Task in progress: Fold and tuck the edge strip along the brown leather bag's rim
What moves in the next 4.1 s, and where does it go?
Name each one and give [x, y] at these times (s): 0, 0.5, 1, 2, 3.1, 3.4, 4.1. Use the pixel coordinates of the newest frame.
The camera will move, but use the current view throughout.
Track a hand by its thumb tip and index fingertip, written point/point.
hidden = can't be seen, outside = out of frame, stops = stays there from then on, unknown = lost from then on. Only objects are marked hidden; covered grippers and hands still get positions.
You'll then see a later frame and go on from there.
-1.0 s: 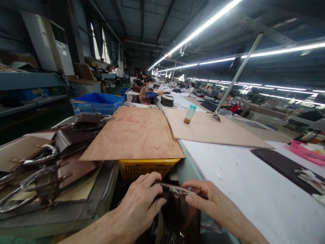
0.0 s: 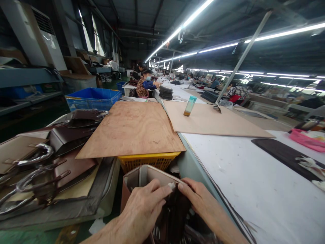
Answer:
brown leather handbag: [167, 210] [165, 215] [160, 212] [159, 205] [162, 217] [163, 218] [166, 219]
left hand: [159, 198]/[171, 195] [166, 203]/[166, 216] [163, 190]/[162, 202] [156, 175]/[159, 181] [156, 186]/[157, 190] stops
right hand: [178, 183]/[178, 194] [181, 203]/[175, 198] [177, 195]/[175, 202] [180, 194]/[178, 206] [189, 200]/[186, 198] [187, 199]/[187, 203] [188, 197]/[189, 205]

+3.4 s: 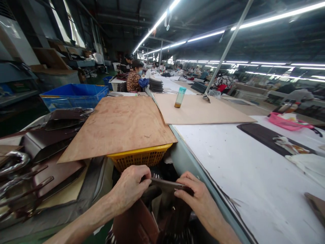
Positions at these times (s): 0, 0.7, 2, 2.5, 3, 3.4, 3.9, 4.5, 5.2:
brown leather handbag: [153, 211] [156, 212] [149, 217] [146, 218] [156, 201] [159, 202] [164, 203] [160, 205] [163, 205]
left hand: [147, 181]/[147, 185] [147, 182]/[148, 186] [145, 182]/[148, 186] [147, 188]/[149, 190] [134, 189]/[146, 168] [136, 180]/[150, 167] [146, 176]/[156, 168] [147, 175]/[158, 175] [149, 173]/[149, 176]
right hand: [177, 190]/[177, 193] [177, 187]/[179, 195] [175, 186]/[176, 196] [161, 183]/[158, 190] [172, 175]/[177, 184] [176, 181]/[182, 190] [179, 177]/[183, 186] [177, 179]/[181, 189] [177, 178]/[181, 189]

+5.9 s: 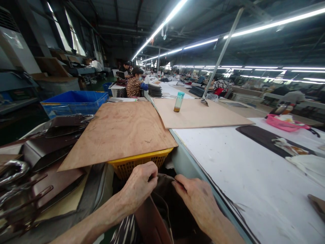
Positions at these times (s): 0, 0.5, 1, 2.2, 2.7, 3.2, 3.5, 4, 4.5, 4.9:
brown leather handbag: [165, 213] [162, 215] [160, 215] [159, 216] [155, 210] [149, 205] [149, 202] [151, 203] [149, 203] [149, 213]
left hand: [151, 181]/[152, 181] [151, 180]/[151, 182] [151, 181]/[151, 185] [152, 179]/[158, 173] [150, 185]/[149, 172] unknown
right hand: [176, 183]/[178, 189] [171, 181]/[173, 189] [169, 179]/[169, 188] [164, 181]/[163, 189] [163, 178]/[158, 182] [155, 169]/[152, 173] [162, 166]/[161, 168] [169, 171]/[171, 176] [171, 176]/[172, 181] [173, 184]/[173, 181]

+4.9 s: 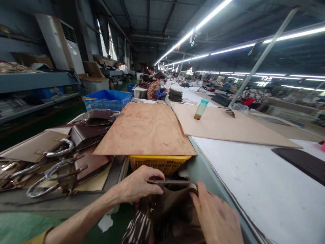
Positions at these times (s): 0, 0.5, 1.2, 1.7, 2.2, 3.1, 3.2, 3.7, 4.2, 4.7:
brown leather handbag: [172, 211] [163, 212] [167, 217] [167, 214] [169, 212] [175, 210] [177, 210] [179, 210] stops
left hand: [161, 192]/[165, 187] [159, 198]/[164, 188] [162, 197]/[165, 190] [165, 199]/[164, 191] [167, 189]/[168, 191] [168, 183]/[169, 184] [168, 183]/[169, 185] [169, 183]/[171, 186] [174, 190]/[172, 190] [179, 185]/[177, 190]
right hand: [196, 192]/[196, 189] [174, 201]/[165, 191] [173, 205]/[173, 214] [177, 190]/[176, 197] [181, 190]/[180, 199] [191, 186]/[188, 182] [191, 185]/[187, 178] [190, 184]/[187, 181] [190, 184]/[188, 189] [203, 213]/[204, 187]

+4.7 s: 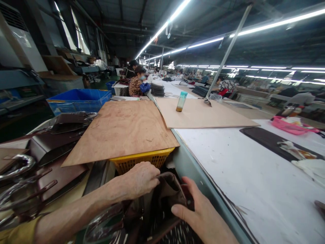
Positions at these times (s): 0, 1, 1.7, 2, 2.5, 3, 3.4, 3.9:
brown leather handbag: [157, 209] [147, 214] [147, 214] [147, 216] [148, 216] [152, 217] [153, 220] [153, 221]
left hand: [156, 181]/[155, 187] [146, 204]/[159, 205] [146, 198]/[153, 201] [144, 188]/[145, 191] [147, 188]/[149, 182] [148, 192]/[148, 180] [154, 195]/[156, 188] [158, 188]/[155, 191]
right hand: [180, 203]/[181, 177] [176, 181]/[167, 183] [166, 177]/[165, 185] [164, 176]/[164, 183] [163, 174]/[161, 181] [167, 181]/[167, 188] [169, 181]/[170, 190] [167, 181]/[168, 191]

